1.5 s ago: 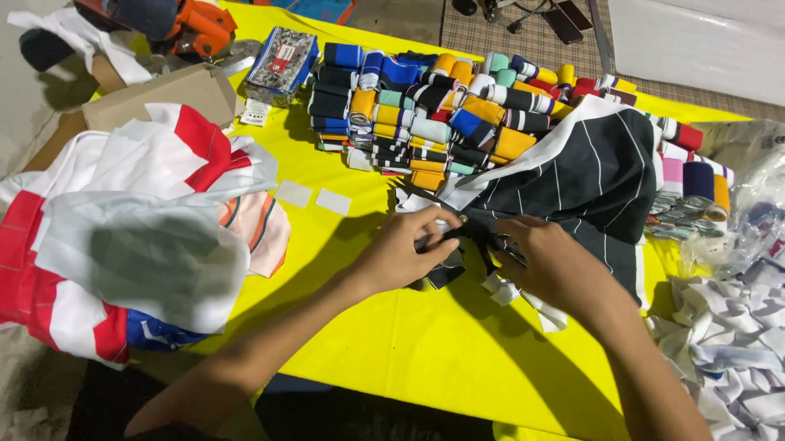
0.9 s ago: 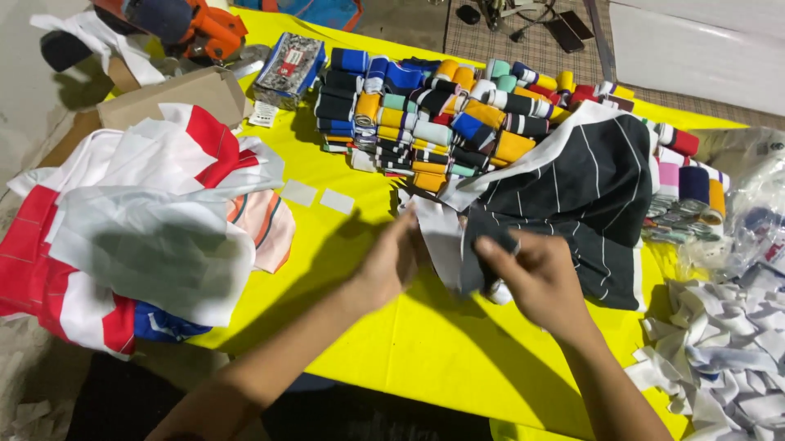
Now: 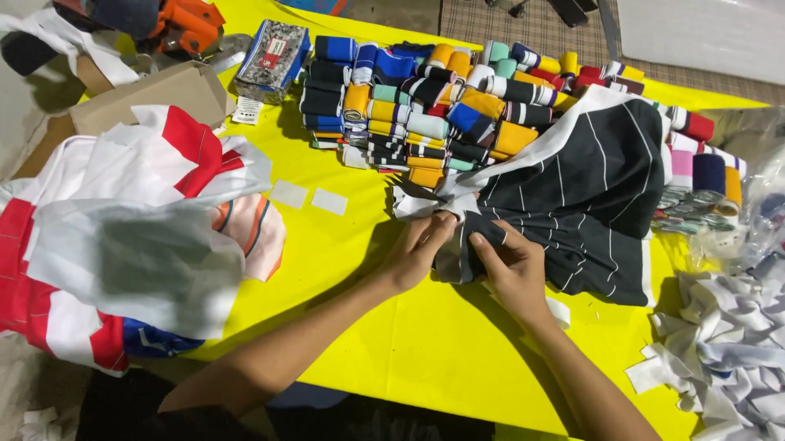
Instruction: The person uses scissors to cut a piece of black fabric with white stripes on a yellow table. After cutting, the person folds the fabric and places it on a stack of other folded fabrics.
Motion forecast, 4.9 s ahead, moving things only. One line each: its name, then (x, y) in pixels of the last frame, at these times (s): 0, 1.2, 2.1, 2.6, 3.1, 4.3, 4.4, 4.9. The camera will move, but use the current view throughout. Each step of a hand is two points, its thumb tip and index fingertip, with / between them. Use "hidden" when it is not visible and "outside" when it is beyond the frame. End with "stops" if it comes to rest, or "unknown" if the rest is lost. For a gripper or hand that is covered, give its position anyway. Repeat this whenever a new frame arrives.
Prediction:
black fabric strip with white edging: (466, 249) (471, 263) (457, 273) (459, 272) (462, 270) (470, 257) (479, 250) (495, 235)
left hand: (449, 220)/(454, 247) (447, 220)/(421, 257) (434, 197)/(446, 195) (460, 238)/(467, 198) (457, 238)/(475, 192) (470, 248)/(471, 252) (472, 254)/(464, 265) (498, 312)/(505, 320)
right hand: (474, 236)/(470, 248) (500, 256)/(502, 281) (457, 244)/(457, 253) (458, 228)/(456, 223) (466, 230)/(469, 221) (511, 206)/(513, 199) (522, 199)/(527, 190) (540, 140)/(540, 137)

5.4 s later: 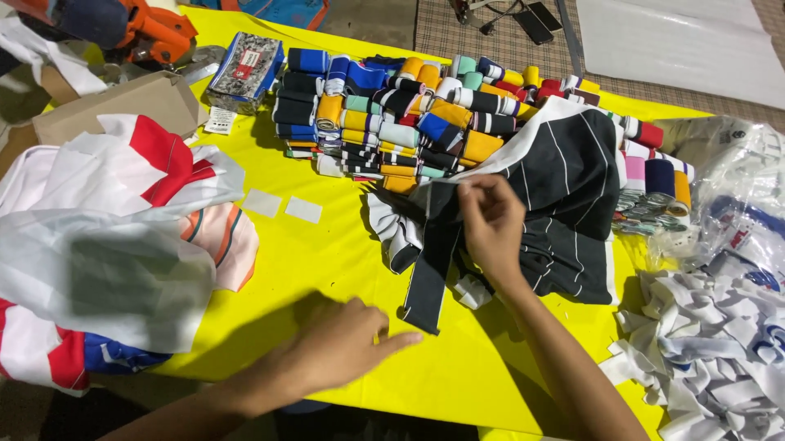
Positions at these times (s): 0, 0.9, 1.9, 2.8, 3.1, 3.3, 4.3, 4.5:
black fabric strip with white edging: (434, 260) (429, 281) (425, 294) stops
left hand: (423, 338)/(357, 350) (435, 229)/(436, 223) (431, 246)/(432, 227) (425, 268)/(431, 255) (425, 277)/(425, 266) (426, 263)/(429, 258) (423, 278)/(428, 261) (423, 277)/(427, 263)
right hand: (461, 186)/(461, 188) (457, 225)/(456, 218) (440, 272)/(439, 259) (444, 271)/(444, 262) (438, 279)/(439, 272) (435, 283)/(439, 277) (440, 277)/(445, 265) (439, 276)/(445, 267)

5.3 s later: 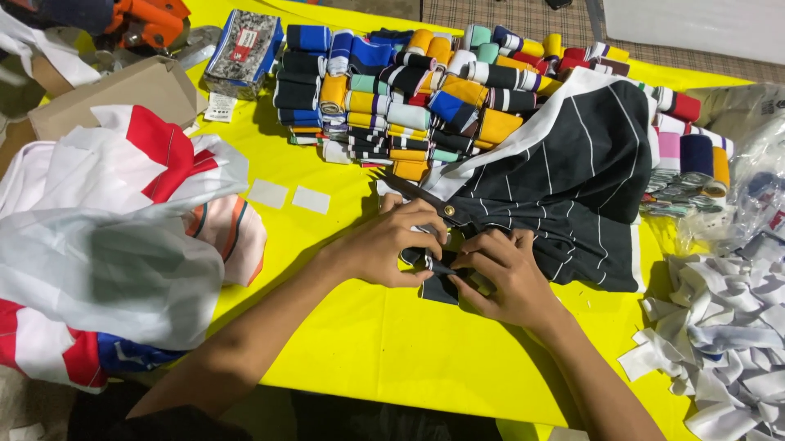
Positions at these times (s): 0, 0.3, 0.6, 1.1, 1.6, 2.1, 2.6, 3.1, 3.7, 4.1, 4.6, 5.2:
black fabric roll with white bands: (411, 80) (411, 80) (411, 80) (411, 80) (411, 80) (411, 80) (411, 80) (411, 80) (403, 61) (407, 65) (404, 53) (428, 130)
left hand: (429, 276)/(435, 261) (443, 273)/(446, 246) (433, 252)/(441, 243) (422, 265)/(431, 256) (435, 271)/(438, 247) (434, 263)/(438, 255) (436, 276)/(438, 263) (439, 241)/(440, 237) (395, 73)/(396, 46) (401, 59)/(403, 57) (407, 75)/(413, 34) (430, 134)/(435, 134)
right hand: (452, 277)/(457, 269) (461, 259)/(465, 249) (456, 261)/(457, 250) (452, 278)/(456, 270) (453, 271)/(456, 260) (456, 268)/(461, 255) (451, 282)/(456, 275) (454, 261)/(462, 252) (418, 63)/(429, 57) (417, 65)/(423, 55) (420, 66)/(425, 54) (446, 147)/(443, 129)

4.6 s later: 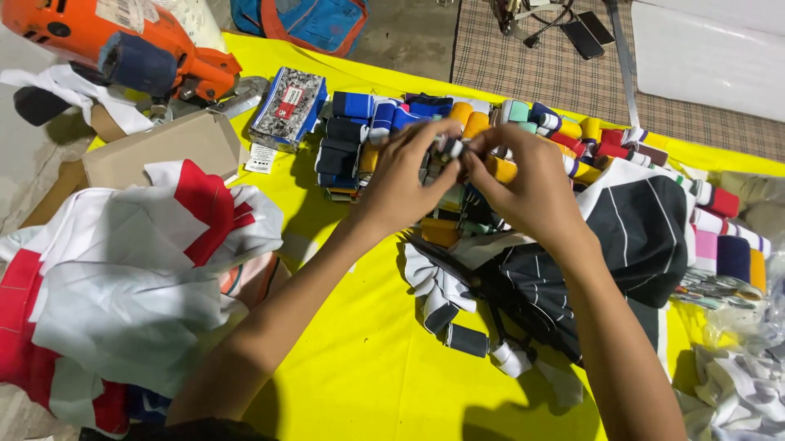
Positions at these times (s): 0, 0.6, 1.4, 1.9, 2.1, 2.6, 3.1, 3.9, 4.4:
black fabric roll with white bands: (451, 148) (468, 224) (458, 231) (444, 181) (444, 175) stops
left hand: (451, 165)/(461, 129) (472, 231)/(474, 225) (461, 236)/(462, 218) (426, 203)/(429, 188) (430, 206)/(434, 186) (448, 252)/(453, 243) (454, 350)/(460, 328) (463, 342)/(470, 327) (458, 329)/(469, 323)
right hand: (466, 162)/(471, 148) (485, 241)/(484, 226) (468, 247)/(468, 222) (450, 185)/(452, 171) (452, 180)/(449, 166) (458, 250)/(471, 238) (467, 359)/(475, 339) (471, 345)/(478, 330) (475, 350)/(477, 332)

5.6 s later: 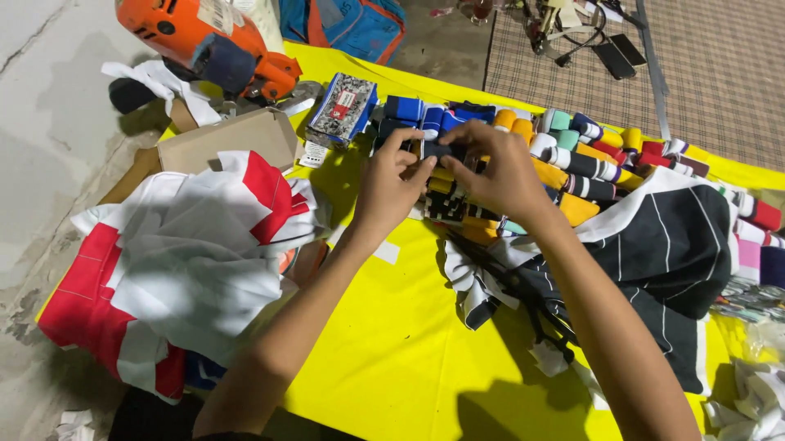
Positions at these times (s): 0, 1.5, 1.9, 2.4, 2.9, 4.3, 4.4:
black fabric strip with white edging: (435, 152) (416, 151) stops
black pinstriped fabric: (638, 269) (638, 269) (638, 269) (657, 281) (656, 278) (641, 279) (641, 278)
large black scissors: (509, 277) (509, 277) (509, 277) (523, 287) (516, 282) (544, 285) (543, 285)
left hand: (432, 161)/(426, 138) (423, 191)/(416, 164) (497, 304)/(488, 274) (512, 292)/(509, 287) (499, 273)/(504, 269) (491, 315)/(480, 292) (489, 300)/(487, 293)
right hand: (444, 160)/(443, 142) (425, 145)/(428, 144) (501, 287)/(518, 274) (540, 337)/(555, 306) (549, 348)/(555, 317) (568, 364)/(558, 329) (568, 361)/(565, 327)

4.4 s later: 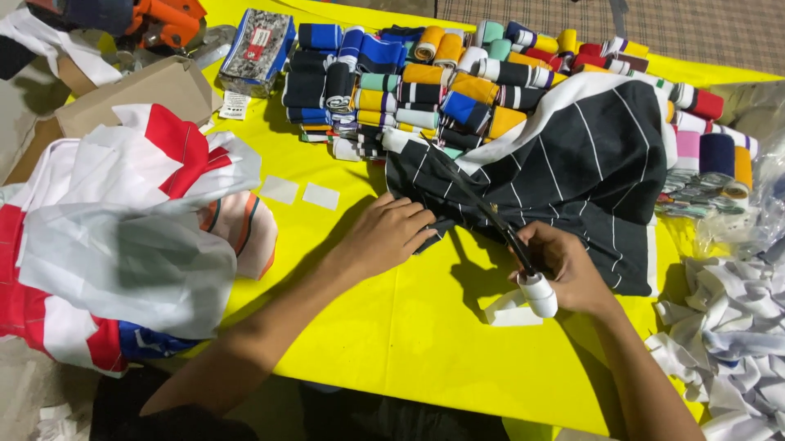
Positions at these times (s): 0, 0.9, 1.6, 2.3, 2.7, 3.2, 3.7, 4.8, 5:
black pinstriped fabric: (570, 178) (568, 185) (561, 181) (556, 201) (558, 202) (547, 199) (543, 202) (552, 194) (553, 195)
left hand: (432, 231)/(432, 226) (449, 232)/(451, 237) (451, 232)/(439, 257) (453, 261)/(456, 248) (406, 210)/(415, 206) (400, 191)/(413, 188) (407, 212)/(426, 192) (433, 258)/(438, 241) (440, 239)/(437, 245)
right hand: (515, 280)/(513, 248) (507, 266)/(530, 225) (525, 262)/(519, 227) (511, 272)/(504, 274) (463, 283)/(504, 276) (530, 237)/(518, 220) (535, 213)/(513, 205) (485, 243)/(488, 219) (483, 253)/(493, 207)

